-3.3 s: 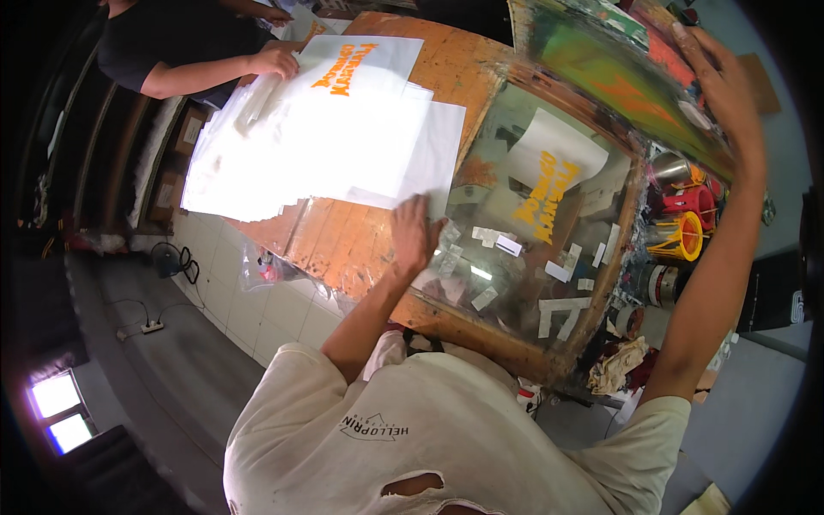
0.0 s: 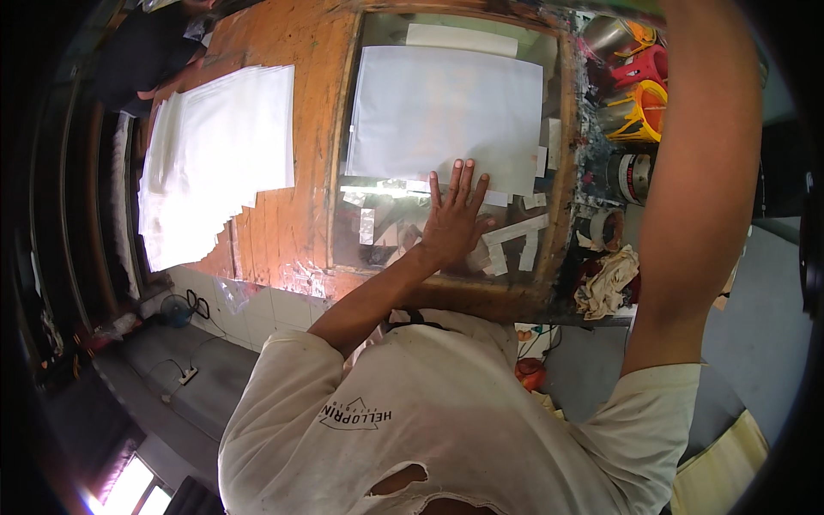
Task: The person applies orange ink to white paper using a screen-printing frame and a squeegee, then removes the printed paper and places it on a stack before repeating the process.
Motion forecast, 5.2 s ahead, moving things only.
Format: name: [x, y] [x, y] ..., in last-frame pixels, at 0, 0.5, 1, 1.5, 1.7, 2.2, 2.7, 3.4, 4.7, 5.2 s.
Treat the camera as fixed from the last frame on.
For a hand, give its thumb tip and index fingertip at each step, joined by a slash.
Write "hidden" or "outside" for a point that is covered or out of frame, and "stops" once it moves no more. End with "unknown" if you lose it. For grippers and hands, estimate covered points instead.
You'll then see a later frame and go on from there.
screen-printing frame with green mesh: hidden hidden hidden [434, 93] [445, 100] [446, 99] [446, 100] [433, 94] outside outside
wooden squeegee: hidden hidden hidden [431, 159] [448, 170] [449, 157] [461, 20] [454, 114] hidden hidden
white paper sheet: [447, 118] [444, 117] [445, 118] hidden hidden hidden hidden hidden [371, 95] [205, 105]
left hand: [496, 220]/[488, 176] [483, 217]/[478, 176] [466, 211]/[458, 171] [357, 222]/[373, 187] [381, 203]/[397, 206] [378, 206]/[401, 212] [375, 211]/[397, 225] [382, 210]/[393, 222] [299, 105]/[294, 111] [337, 188]/[312, 168]

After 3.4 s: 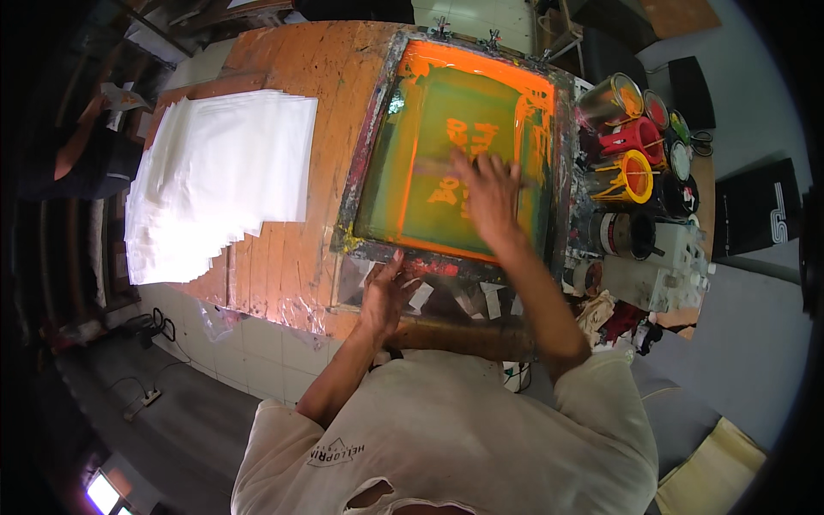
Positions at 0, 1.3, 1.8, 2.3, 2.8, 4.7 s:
screen-printing frame with green mesh: [453, 152] [525, 28] [498, 26] [475, 32] [511, 39] hidden
wooden squeegee: [469, 173] hidden outside outside hidden hidden
white paper sheet: hidden [393, 144] [132, 101] stops
white paper sheet: hidden hidden [298, 168] [304, 174] [345, 167] [454, 173]
left hand: [395, 254]/[402, 266] [315, 139]/[308, 145] [342, 228]/[319, 205] [321, 210]/[322, 209] [419, 201]/[406, 172] [517, 272]/[520, 234]
right hand: [477, 181]/[455, 148] outside outside outside outside/[569, 15] unknown

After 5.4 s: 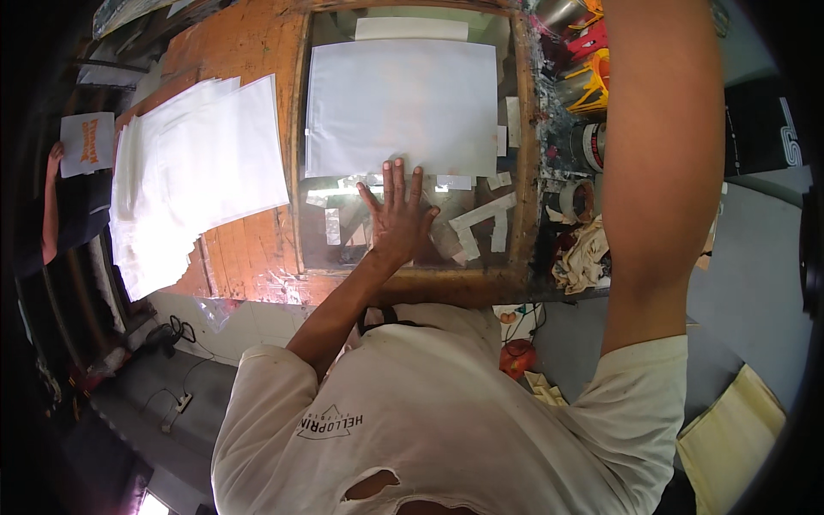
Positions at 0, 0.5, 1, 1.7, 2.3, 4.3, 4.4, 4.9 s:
screen-printing frame with green mesh: hidden outside [398, 95] [396, 87] [395, 95] hidden outside outside
wooden squeegee: hidden hidden [405, 161] [405, 121] outside hidden hidden hidden
white paper sheet: [402, 109] [404, 106] hidden hidden hidden [290, 111] [180, 137] [180, 137]
left hand: [436, 209]/[417, 167] [433, 205]/[417, 165] [333, 206]/[360, 200] [344, 206]/[366, 211] [344, 213]/[362, 221] [215, 136]/[212, 143] [162, 162]/[149, 166] [294, 185]/[286, 186]

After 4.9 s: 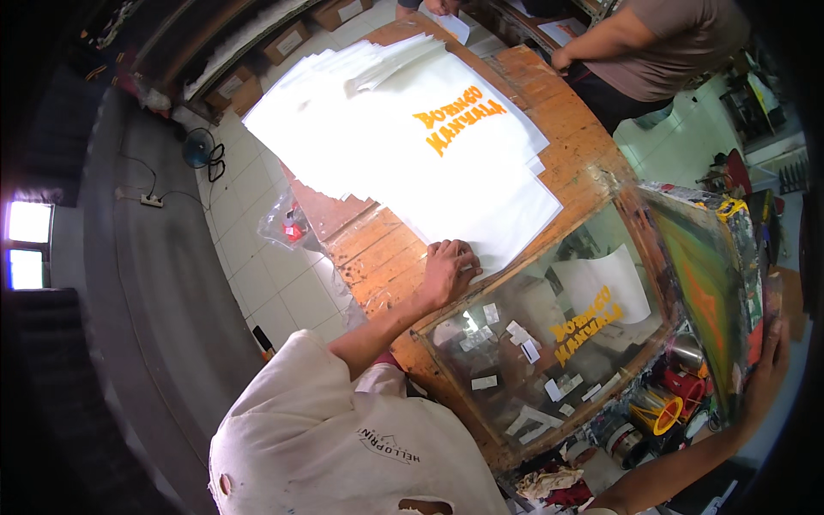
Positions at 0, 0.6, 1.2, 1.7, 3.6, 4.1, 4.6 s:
screen-printing frame with green mesh: [702, 296] [699, 294] [707, 339] [713, 318] hidden hidden hidden
wooden squeegee: [770, 315] [755, 302] hidden hidden hidden hidden hidden
white paper sheet: [496, 221] [500, 220] [575, 301] [576, 313] stops
left hand: [479, 274]/[474, 266] [492, 255]/[485, 245] [559, 369]/[583, 354] [541, 399]/[569, 380] [531, 392]/[554, 369] stops
right hand: [777, 327]/[780, 313] [763, 316]/[772, 304] [762, 332]/[743, 333] [761, 331]/[750, 322] unknown

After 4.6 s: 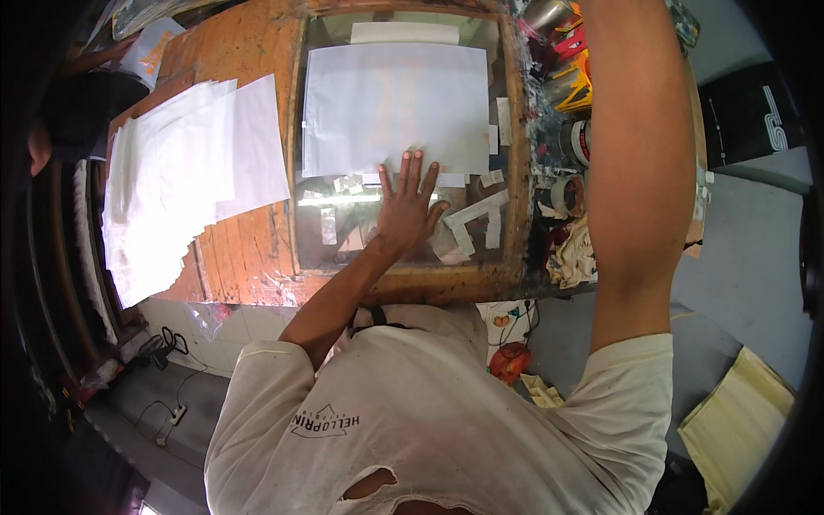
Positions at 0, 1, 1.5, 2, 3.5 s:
screen-printing frame with green mesh: hidden [391, 91] [394, 86] [393, 93] outside
wooden squeegee: hidden [405, 161] [401, 90] [418, 10] hidden
left hand: [447, 204]/[436, 164] [347, 203]/[363, 209] [347, 205]/[367, 212] [347, 215]/[365, 223] [334, 121]/[319, 125]

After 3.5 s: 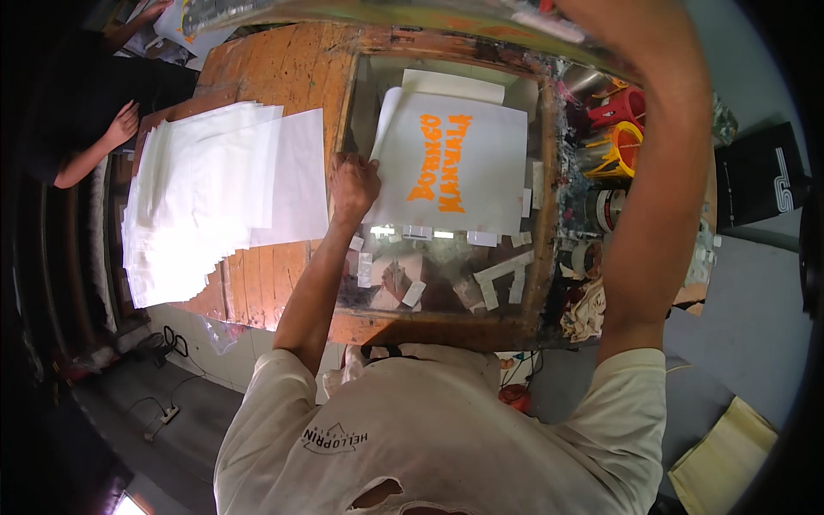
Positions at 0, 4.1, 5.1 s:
screen-printing frame with green mesh: [438, 18] hidden [439, 145]
white paper sheet: [448, 164] hidden [143, 43]
white paper sheet: [294, 178] [437, 164] hidden
left hand: [376, 165]/[360, 166] [463, 274]/[456, 236] [378, 250]/[398, 255]
right hand: outside outside [446, 201]/[427, 171]

